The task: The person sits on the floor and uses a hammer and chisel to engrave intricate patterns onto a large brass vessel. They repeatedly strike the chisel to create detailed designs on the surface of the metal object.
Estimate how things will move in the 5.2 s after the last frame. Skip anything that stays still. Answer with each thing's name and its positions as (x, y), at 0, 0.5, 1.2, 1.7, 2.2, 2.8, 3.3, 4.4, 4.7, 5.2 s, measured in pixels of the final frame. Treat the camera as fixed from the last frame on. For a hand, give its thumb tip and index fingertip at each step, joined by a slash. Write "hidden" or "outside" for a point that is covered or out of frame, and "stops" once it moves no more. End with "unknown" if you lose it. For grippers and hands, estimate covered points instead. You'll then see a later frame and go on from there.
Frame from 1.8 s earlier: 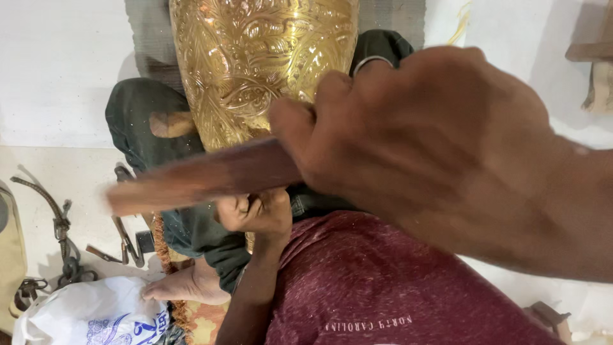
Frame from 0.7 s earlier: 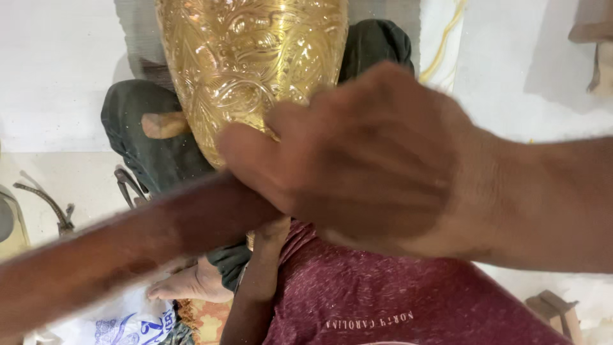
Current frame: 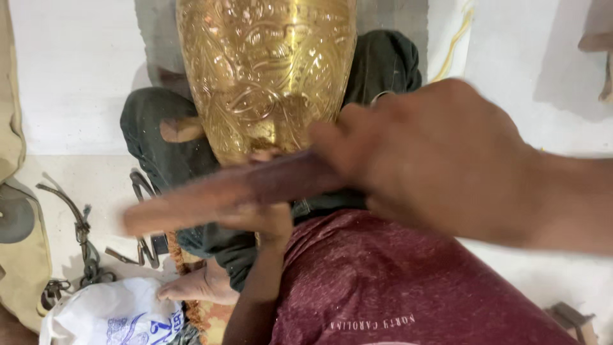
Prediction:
wooden mallet stick: (249, 187) (403, 112) (381, 118) (423, 123) (363, 112) (365, 118) (378, 111) (380, 134) (364, 108) (379, 109)
small steel chisel: hidden (327, 102) (339, 128) (334, 127) (336, 128) (334, 129) (333, 132) (332, 136) (329, 133) (306, 117)
left hand: (261, 163)/(237, 159) (305, 119)/(327, 82) (311, 122)/(356, 113) (314, 121)/(346, 111) (320, 124)/(345, 114) (317, 125)/(345, 114) (311, 128)/(337, 118) (331, 136)/(343, 138) (317, 124)/(341, 122) (276, 114)/(313, 97)
right hand: (379, 162)/(355, 146) (359, 183)/(368, 179) (352, 184)/(363, 168) (371, 172)/(397, 154) (349, 176)/(356, 163) (343, 174)/(352, 162) (344, 170)/(355, 161) (342, 159)/(354, 149) (334, 160)/(344, 149) (326, 156)/(340, 148)

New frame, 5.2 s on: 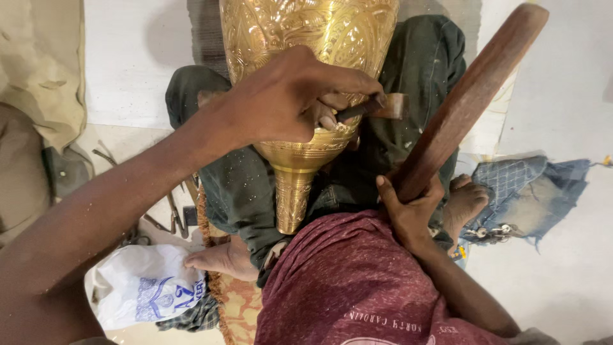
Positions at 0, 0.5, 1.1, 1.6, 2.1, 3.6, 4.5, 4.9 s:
wooden mallet stick: (465, 105) (487, 118) (481, 143) (433, 101) (495, 168) (498, 187) (485, 119) (420, 82)
small steel chisel: (356, 110) (345, 124) (350, 122) (348, 126) (347, 130) (333, 129) (243, 20) (137, 105)
left hand: (314, 103)/(371, 81) (310, 123)/(363, 105) (333, 117)/(369, 108) (329, 120)/(372, 117) (302, 120)/(357, 114) (295, 111)/(305, 111) (275, 28)/outside (147, 87)/(129, 79)
right hand: (377, 167)/(396, 158) (381, 190)/(408, 179) (382, 192)/(401, 183) (373, 185)/(386, 176) (369, 169)/(373, 182) (383, 156)/(400, 152) (361, 157)/(378, 148) (375, 130)/(382, 115)

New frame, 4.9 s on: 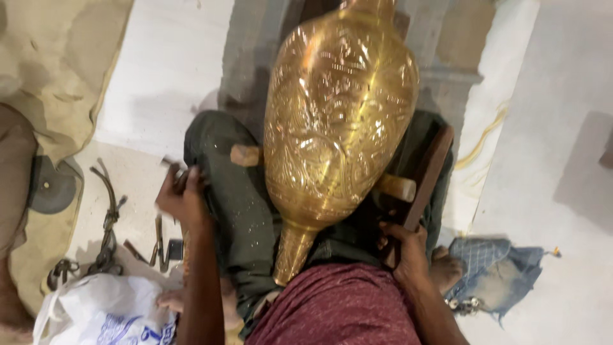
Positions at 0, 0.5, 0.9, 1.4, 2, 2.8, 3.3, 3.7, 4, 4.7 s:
wooden mallet stick: (423, 192) (428, 184) (423, 174) (408, 163) (400, 168) (397, 181) (395, 186) (419, 209) (420, 196) (393, 149)
small steel chisel: (179, 172) (221, 88) hidden hidden hidden (241, 69) (280, 150) (318, 151) (319, 156) (339, 169)
left hand: (193, 159)/(176, 149) (219, 51)/(233, 42) (310, 16)/(337, 33) outside/(304, 16) (283, 7)/(318, 27) (245, 68)/(254, 53) (291, 159)/(288, 144) (331, 168)/(328, 137) (326, 171)/(322, 142) (324, 176)/(333, 155)
right hand: (383, 223)/(389, 211) (378, 210)/(384, 197) (346, 204)/(356, 188) (353, 196)/(356, 180) (364, 201)/(363, 185) (372, 208)/(367, 194) (372, 221)/(371, 208) (381, 248)/(382, 242) (383, 249)/(394, 245) (424, 231)/(432, 215)

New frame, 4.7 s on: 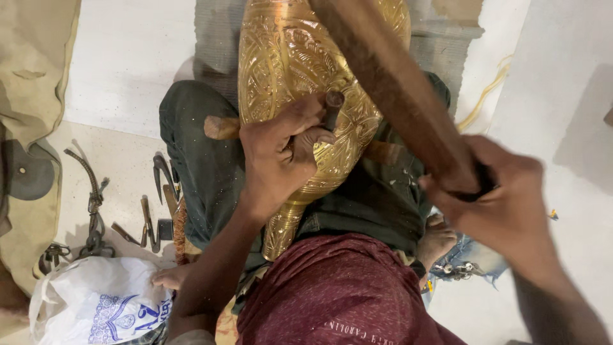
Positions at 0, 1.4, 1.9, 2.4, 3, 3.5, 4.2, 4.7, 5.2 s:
wooden mallet stick: (397, 91) (385, 78) (363, 68) (381, 68) (524, 43) (426, 116) (441, 100) (442, 151) (460, 143)
small steel chisel: (330, 113) (339, 109) (345, 114) (353, 113) (357, 113) (362, 118) (364, 124) (365, 129) (364, 132)
left hand: (313, 125)/(322, 94) (319, 136)/(332, 105) (326, 142)/(335, 99) (325, 130)/(338, 108) (330, 132)/(351, 102) (325, 134)/(351, 103) (334, 125)/(364, 103) (340, 128)/(369, 116) (323, 126)/(336, 132)
right hand: (435, 188)/(445, 169) (454, 128)/(470, 115) (449, 148)/(448, 120) (457, 156)/(474, 147) (447, 140)/(458, 137) (434, 158)/(449, 162) (433, 183)/(448, 174) (427, 189)/(438, 182) (412, 202)/(427, 181)

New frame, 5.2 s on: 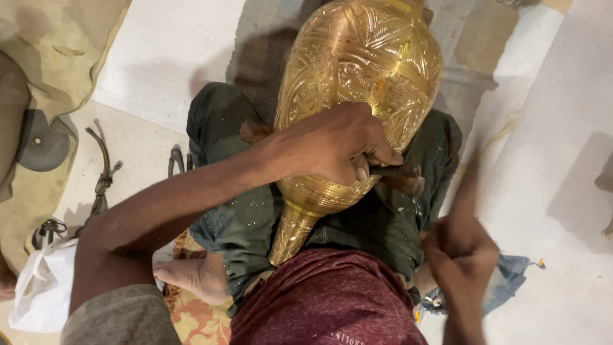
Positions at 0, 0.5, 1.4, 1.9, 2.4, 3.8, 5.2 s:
wooden mallet stick: (466, 192) (521, 248) (543, 248) (513, 82) (540, 80) (515, 144) (485, 197)
small steel chisel: (390, 171) (389, 173) (365, 155) (362, 152) (361, 150) (359, 158) (344, 163)
left hand: (354, 160)/(365, 166) (361, 167)/(387, 165) (329, 159)/(367, 141) (324, 163)/(353, 140) (329, 167)/(357, 140) (336, 153)/(358, 138) (315, 163)/(352, 162)
right hand: (418, 236)/(433, 219) (421, 240)/(435, 237) (479, 236)/(517, 230) (458, 195)/(476, 199) (445, 184)/(460, 197) (423, 200)/(441, 194) (392, 227)/(407, 222)

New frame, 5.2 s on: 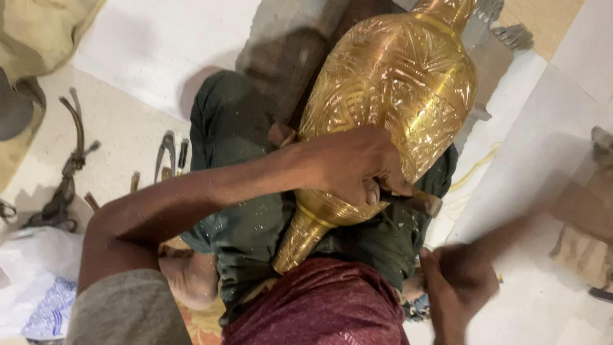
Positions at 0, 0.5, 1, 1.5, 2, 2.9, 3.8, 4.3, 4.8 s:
wooden mallet stick: (512, 235) (503, 297) (446, 231) (468, 283) (448, 306) (444, 303) (466, 232) (427, 156) (481, 259)
small steel chisel: (397, 191) (398, 210) (392, 217) (381, 221) (369, 218) (362, 214) (366, 169) (364, 171) (347, 168)
left hand: (367, 187)/(405, 191) (365, 192)/(395, 195) (362, 194)/(381, 203) (355, 200)/(350, 191) (352, 201)/(354, 189) (348, 197)/(350, 190) (342, 166)/(357, 171) (333, 160)/(354, 169) (331, 160)/(336, 170)
right hand: (420, 250)/(436, 247) (405, 260)/(430, 261) (400, 259)/(438, 261) (383, 248)/(390, 256) (386, 242)/(402, 246) (388, 246)/(394, 249) (408, 223)/(424, 223) (389, 223)/(411, 218) (406, 240)/(426, 236)

